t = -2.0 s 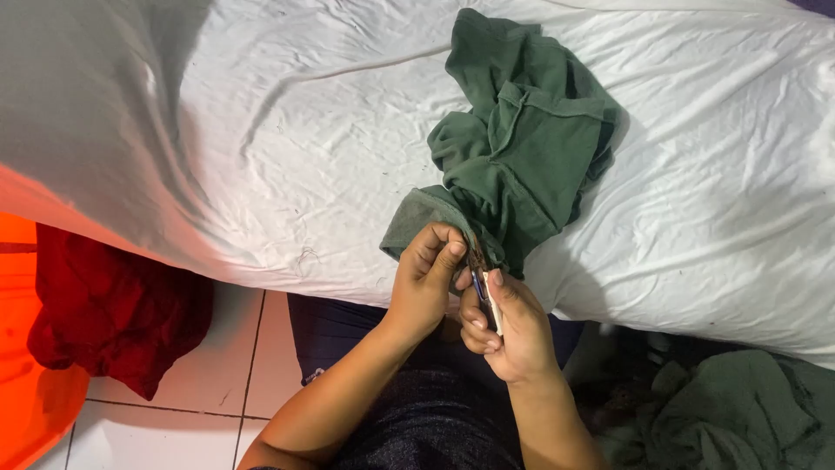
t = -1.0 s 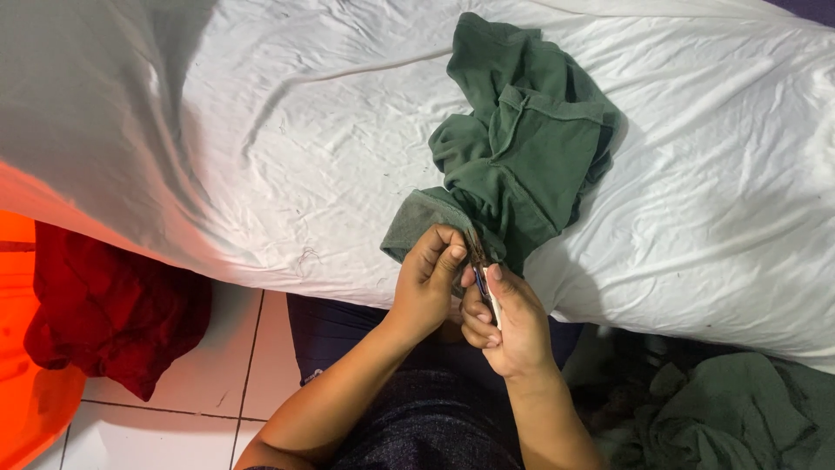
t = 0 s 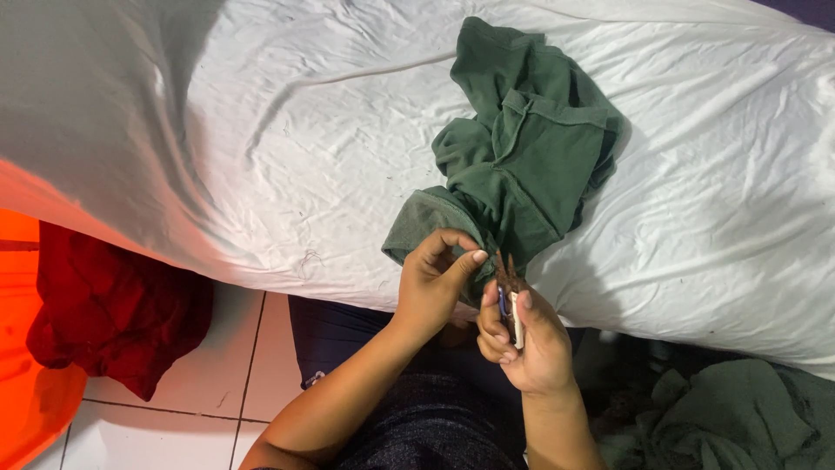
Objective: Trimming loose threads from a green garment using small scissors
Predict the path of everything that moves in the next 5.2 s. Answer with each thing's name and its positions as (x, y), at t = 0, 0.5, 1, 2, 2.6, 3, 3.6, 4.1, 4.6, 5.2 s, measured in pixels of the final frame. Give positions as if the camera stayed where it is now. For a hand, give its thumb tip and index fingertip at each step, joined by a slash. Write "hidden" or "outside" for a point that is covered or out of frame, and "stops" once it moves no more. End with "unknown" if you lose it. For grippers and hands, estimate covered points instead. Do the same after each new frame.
small thread snips: (509, 299) (489, 302) (486, 286) (480, 283) (482, 278) (484, 279) (523, 275) (546, 254) (512, 277) (506, 277)
left hand: (482, 252)/(473, 253) (464, 240)/(462, 250) (466, 244)/(469, 251) (462, 241)/(466, 255) (466, 242)/(468, 252) (462, 241)/(467, 254) (458, 247)/(469, 259) (466, 246)/(446, 233) (467, 243)/(437, 226) (456, 233)/(428, 220)
right hand: (524, 293)/(485, 301) (498, 288)/(468, 303) (494, 272)/(463, 283) (481, 264)/(459, 280) (485, 263)/(467, 283) (488, 264)/(466, 282) (477, 258)/(495, 240) (522, 248)/(511, 252) (481, 253)/(484, 253) (476, 257)/(482, 257)

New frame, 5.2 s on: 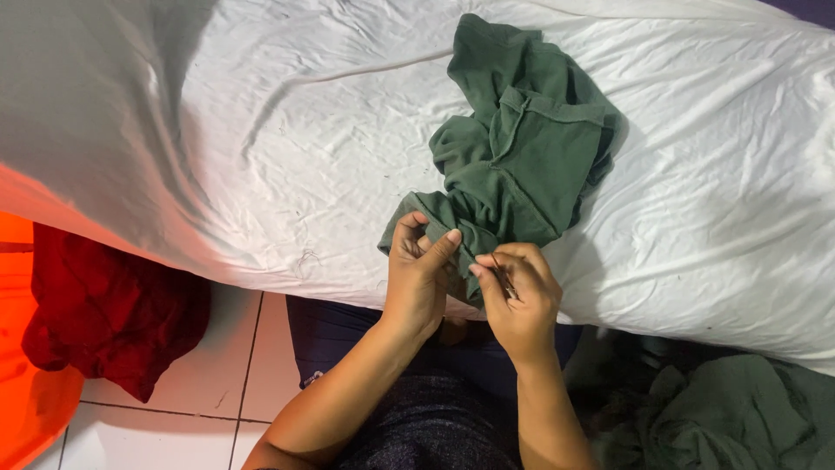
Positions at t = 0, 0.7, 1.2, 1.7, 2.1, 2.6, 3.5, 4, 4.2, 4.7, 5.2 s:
small thread snips: (505, 278) (520, 278) (512, 278) (520, 277) (527, 282) (481, 297) (481, 281) (479, 281) (477, 280) (482, 278) (488, 281)
left hand: (455, 233)/(427, 220) (449, 241)/(431, 225) (449, 238)/(432, 224) (487, 265)/(481, 238) (484, 251)/(483, 244) (462, 246)/(464, 246) (466, 249)/(467, 265) (464, 250)/(465, 270) (463, 251)/(466, 273) (463, 253)/(464, 273) (458, 249)/(462, 267)
right hand: (476, 258)/(481, 258) (489, 254)/(493, 256) (483, 256)/(495, 249) (493, 248)/(501, 255) (501, 259)/(499, 260) (485, 291)/(461, 302) (485, 272)/(463, 282) (481, 271)/(462, 282) (482, 272)/(465, 288) (488, 269)/(468, 287) (494, 269)/(468, 285)

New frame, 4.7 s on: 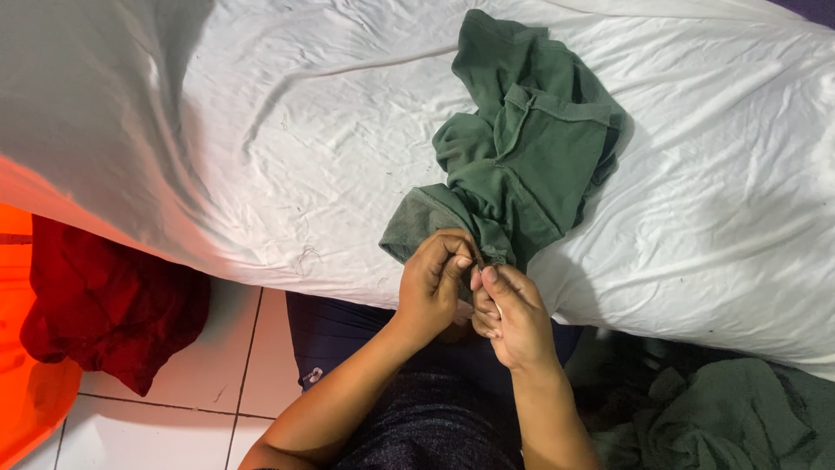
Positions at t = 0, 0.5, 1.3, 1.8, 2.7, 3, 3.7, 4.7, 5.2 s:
small thread snips: (484, 275) (490, 279) (489, 273) (495, 277) (528, 255) (518, 255) (520, 298) (497, 266) (515, 244)
left hand: (466, 250)/(467, 270) (460, 246)/(464, 264) (459, 247)/(461, 263) (473, 255)/(471, 273) (482, 252)/(475, 242) (483, 242)/(478, 242) (464, 233)/(471, 241) (469, 239)/(478, 251) (465, 240)/(453, 223)
right hand: (490, 267)/(470, 285) (496, 266)/(470, 283) (495, 267)/(478, 287) (501, 261)/(478, 282) (500, 244)/(508, 227) (493, 250)/(495, 245) (523, 283)/(501, 275) (506, 260)/(483, 279) (490, 234)/(504, 224)

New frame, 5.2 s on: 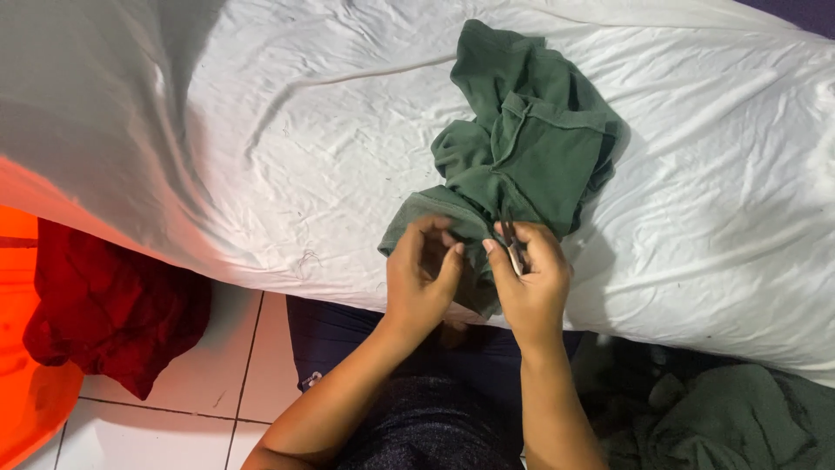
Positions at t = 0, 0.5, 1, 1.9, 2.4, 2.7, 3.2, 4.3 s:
small thread snips: (511, 249) (531, 249) (521, 269) (492, 280) (498, 266) (504, 269) (515, 265) (524, 247)
left hand: (462, 245)/(450, 228) (447, 220)/(448, 215) (471, 215)/(475, 219) (443, 217)/(440, 211) (445, 240)/(434, 224) (451, 248)/(442, 231) (454, 252)/(445, 237) (422, 179)/(435, 176)
right hand: (486, 239)/(500, 229) (516, 255)/(513, 254) (473, 256)/(504, 242) (458, 263)/(469, 271) (475, 255)/(479, 257) (483, 246)/(486, 254) (494, 253)/(489, 266) (500, 250)/(501, 251)

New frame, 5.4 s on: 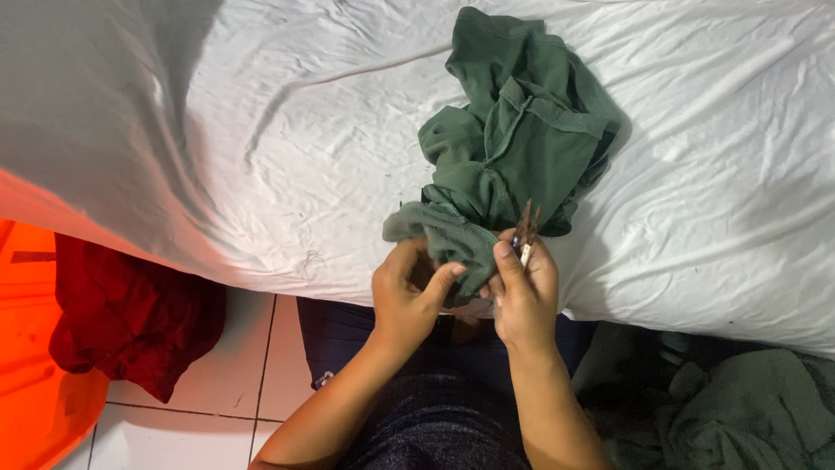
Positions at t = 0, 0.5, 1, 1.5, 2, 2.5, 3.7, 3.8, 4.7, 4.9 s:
small thread snips: (524, 236) (525, 247) (505, 250) (494, 255) (482, 252) (492, 252) (544, 241) (546, 240) (518, 254) (529, 267)
left hand: (463, 260)/(441, 253) (428, 235)/(438, 242) (436, 227)/(418, 226) (437, 236)/(418, 229) (438, 243)/(418, 238) (423, 240)/(431, 206) (423, 233)/(431, 204) (428, 242)/(440, 219) (401, 185)/(418, 204) (408, 200)/(419, 218)
right hand: (504, 241)/(497, 237) (499, 252)/(496, 249) (478, 254)/(477, 251) (460, 247)/(469, 240) (452, 247)/(461, 240) (470, 249)/(472, 244) (517, 242)/(526, 246) (517, 242)/(530, 244) (501, 257)/(499, 249) (503, 246)/(516, 248)

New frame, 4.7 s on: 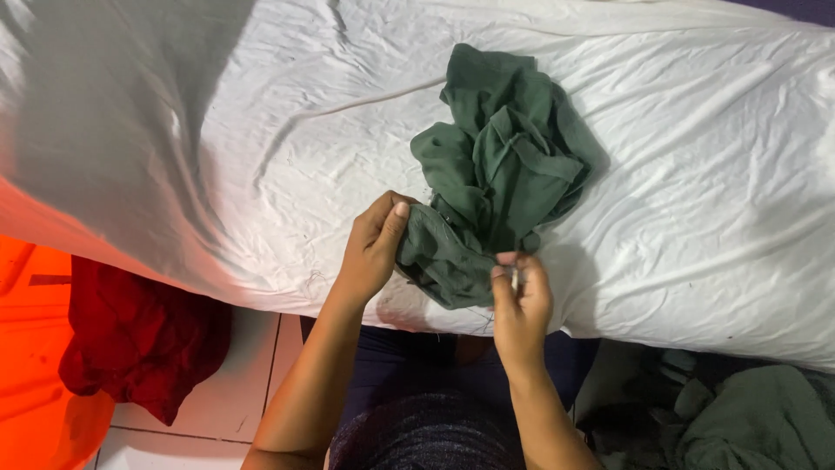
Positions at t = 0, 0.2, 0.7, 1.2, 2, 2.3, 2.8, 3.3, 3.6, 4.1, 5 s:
small thread snips: (515, 270) (524, 281) (572, 253) (504, 256) (490, 271) (497, 264) (475, 274) (468, 275) (467, 276) (467, 277) (478, 263)
left hand: (402, 205)/(419, 223) (409, 219)/(419, 235) (399, 223)/(412, 229) (365, 222)/(359, 220) (445, 261)/(442, 249) (466, 285)/(460, 255) (455, 273)/(449, 255) (456, 274)/(454, 256) (457, 274)/(453, 257) (457, 273)/(455, 257) (453, 283)/(441, 257)
right hand: (499, 273)/(498, 266) (499, 261)/(512, 264) (544, 245)/(528, 273) (473, 262)/(478, 259) (463, 271)/(466, 269) (476, 261)/(470, 269) (481, 286)/(473, 282) (468, 285)/(472, 277) (464, 285)/(470, 276) (471, 286)/(473, 288) (465, 268)/(465, 269)

